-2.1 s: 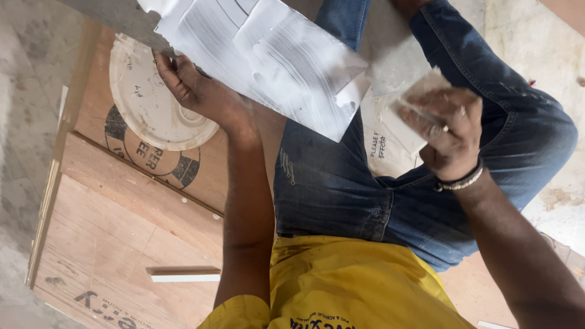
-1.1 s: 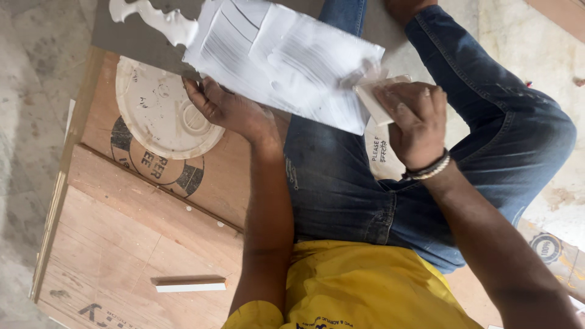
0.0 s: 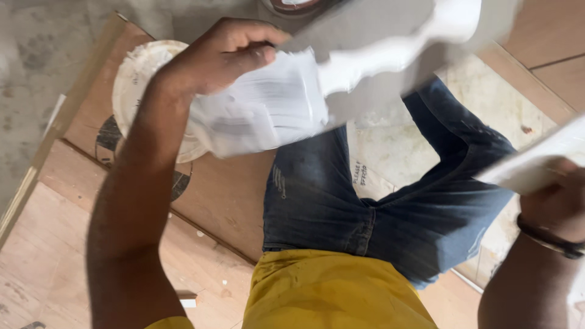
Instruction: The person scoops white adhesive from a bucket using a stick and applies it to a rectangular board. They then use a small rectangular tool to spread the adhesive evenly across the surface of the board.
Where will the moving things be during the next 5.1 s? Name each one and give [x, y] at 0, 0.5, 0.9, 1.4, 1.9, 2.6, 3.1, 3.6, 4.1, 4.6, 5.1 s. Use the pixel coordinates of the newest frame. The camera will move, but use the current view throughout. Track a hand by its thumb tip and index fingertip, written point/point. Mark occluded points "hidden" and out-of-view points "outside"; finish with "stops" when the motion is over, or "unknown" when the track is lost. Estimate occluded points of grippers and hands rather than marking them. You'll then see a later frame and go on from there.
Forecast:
long grey rectangular laminate board: [343, 73] [294, 131] [298, 131] [299, 127] [283, 100] [296, 77] [301, 74] [291, 70] [309, 73] [314, 69] [318, 64]
small white rectangular spreader: [539, 160] [430, 142] [387, 142] [390, 135] [358, 124] [308, 51] [340, 112] [353, 87] [304, 30] [365, 94] [373, 96]
left hand: [275, 56]/[287, 38] [318, 111]/[327, 110] [323, 83]/[319, 81] [240, 141]/[261, 130] [237, 123]/[271, 109] [246, 99]/[279, 90] [292, 111]/[252, 89] [245, 94]/[278, 89] [270, 93]/[300, 92] [274, 87]/[303, 81] [278, 85]/[298, 77]
right hand: [542, 154]/[538, 144] [439, 141]/[414, 128] [397, 139]/[381, 132] [395, 131]/[380, 125] [364, 117]/[351, 110] [316, 53]/[310, 46] [342, 121]/[326, 113] [352, 90]/[336, 89] [337, 36]/[318, 20] [368, 103]/[353, 88] [376, 106]/[363, 93]

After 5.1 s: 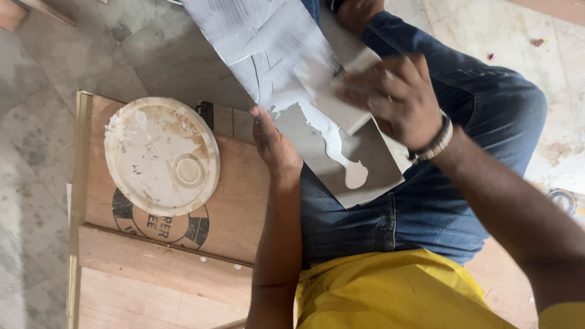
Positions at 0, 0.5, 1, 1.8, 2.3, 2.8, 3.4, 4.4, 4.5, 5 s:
small white rectangular spreader: [352, 91] [376, 95] [304, 68] [270, 89] [294, 71] [298, 89] [269, 126] [302, 105] [304, 131] [270, 152]
left hand: [252, 114]/[270, 94] [248, 121]/[267, 98] [306, 119]/[291, 92] [326, 148]/[310, 123] [324, 150]/[310, 124] [323, 155]/[319, 148] [326, 160]/[322, 148] [311, 150]/[309, 139] [311, 149]/[309, 139] [321, 154]/[317, 145]
right hand: [359, 99]/[341, 94] [404, 104]/[382, 90] [323, 91]/[306, 64] [291, 110]/[265, 83] [313, 92]/[295, 68] [310, 104]/[286, 87] [296, 150]/[265, 116] [323, 107]/[293, 101] [323, 128]/[296, 121] [290, 157]/[258, 138]

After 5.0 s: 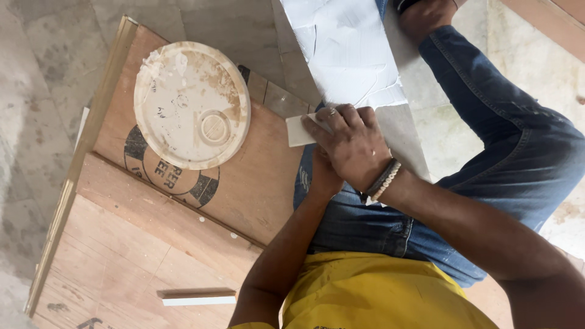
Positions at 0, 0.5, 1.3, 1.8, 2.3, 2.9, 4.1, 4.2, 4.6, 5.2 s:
long grey rectangular laminate board: [347, 53] [347, 57] [348, 64] [348, 76] [351, 77] [358, 68] [349, 81] [350, 82] [352, 82] [354, 85]
small white rectangular spreader: [313, 129] [383, 119] [307, 125] [387, 130] [358, 53] [312, 129] [369, 101] [373, 128] [376, 104] [409, 117]
left hand: [356, 147]/[354, 137] [343, 136]/[347, 130] [350, 154]/[347, 138] [342, 148]/[346, 132] [349, 145]/[352, 130] [354, 152]/[356, 150] [336, 145]/[346, 132] stops
right hand: [330, 139]/[306, 112] [394, 125]/[375, 108] [327, 141]/[304, 118] [401, 138]/[384, 123] [388, 69]/[365, 54] [324, 143]/[307, 124] [388, 112]/[366, 98] [389, 138]/[369, 126] [384, 124]/[369, 104] [432, 119]/[406, 115]

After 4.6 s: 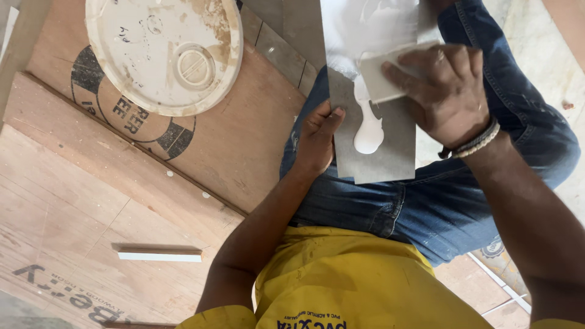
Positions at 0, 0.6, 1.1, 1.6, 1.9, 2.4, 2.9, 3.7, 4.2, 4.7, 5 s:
long grey rectangular laminate board: [371, 41] [374, 45] [371, 48] [375, 46] [381, 57] [381, 70] [382, 74] [385, 80] [388, 82] [381, 74] [383, 68]
small white rectangular spreader: [398, 73] [431, 95] [394, 119] [418, 125] [447, 158] [404, 92] [442, 169] [426, 131] [445, 199] [412, 87] [433, 125]
left hand: [341, 111]/[353, 100] [341, 112]/[353, 105] [342, 109]/[355, 103] [341, 109]/[351, 113] [347, 108]/[354, 114] [352, 106]/[359, 106] [351, 105]/[349, 119] [354, 104]/[355, 112] [356, 105]/[364, 105] [354, 108]/[368, 99] [351, 111]/[364, 109]
right hand: [399, 99]/[391, 72] [456, 102]/[429, 92] [403, 132]/[387, 117] [426, 132]/[408, 124] [464, 163]/[442, 152] [423, 99]/[406, 89] [460, 169]/[433, 160] [439, 135]/[425, 126] [463, 202]/[439, 193] [448, 95]/[419, 80] [456, 128]/[433, 119]

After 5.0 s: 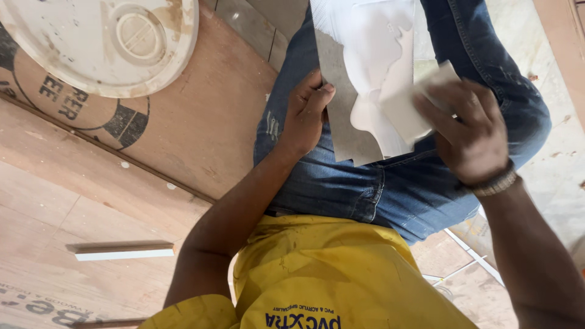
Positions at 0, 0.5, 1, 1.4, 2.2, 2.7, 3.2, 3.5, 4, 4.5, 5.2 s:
long grey rectangular laminate board: [364, 37] [364, 31] [365, 39] [367, 37] [359, 7] outside outside [349, 5] [357, 4] [356, 6] [357, 15]
small white rectangular spreader: [419, 102] [449, 15] [448, 101] [466, 53] [319, 48] [319, 34] outside [313, 54] [323, 129] [364, 119] [363, 118]
left hand: [329, 87]/[344, 85] [327, 87]/[341, 85] [325, 88]/[335, 89] [326, 89]/[342, 68] [335, 112]/[343, 99] [332, 130]/[339, 94] [301, 113]/[339, 90] [292, 105]/[330, 92] [288, 102]/[321, 109] [320, 128]/[333, 94] [315, 117]/[328, 91]
right hand: [442, 104]/[419, 96] [465, 21]/outside [452, 113]/[446, 107] [493, 74]/[486, 47] [337, 64]/[321, 37] [330, 42]/[318, 18] outside [324, 73]/[317, 49] [342, 138]/[331, 116] [387, 137]/[372, 112] [392, 131]/[369, 109]

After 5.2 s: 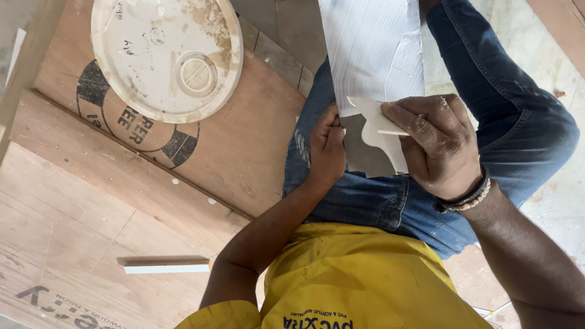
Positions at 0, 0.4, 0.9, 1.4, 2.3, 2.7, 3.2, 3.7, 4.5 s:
long grey rectangular laminate board: [373, 41] [372, 43] [373, 39] [366, 29] [380, 14] [380, 11] [376, 21] [375, 18] [385, 17]
small white rectangular spreader: [382, 116] [376, 115] [375, 93] [402, 89] [413, 85] [446, 121] [387, 112] [384, 143] [388, 136]
left hand: [341, 128]/[352, 104] [343, 127]/[336, 95] [349, 135]/[353, 104] [320, 86]/[356, 80] [323, 43]/[394, 31] [326, 39]/[402, 18] [330, 49]/[383, 46] [334, 46]/[387, 35] [355, 42]/[416, 21]
right hand: [409, 128]/[387, 106] [406, 125]/[381, 106] [406, 102]/[383, 86] [423, 88]/[411, 81] [425, 90]/[416, 78] [485, 121]/[461, 106] [396, 122]/[386, 99] [401, 170]/[384, 135] [414, 153]/[397, 124]

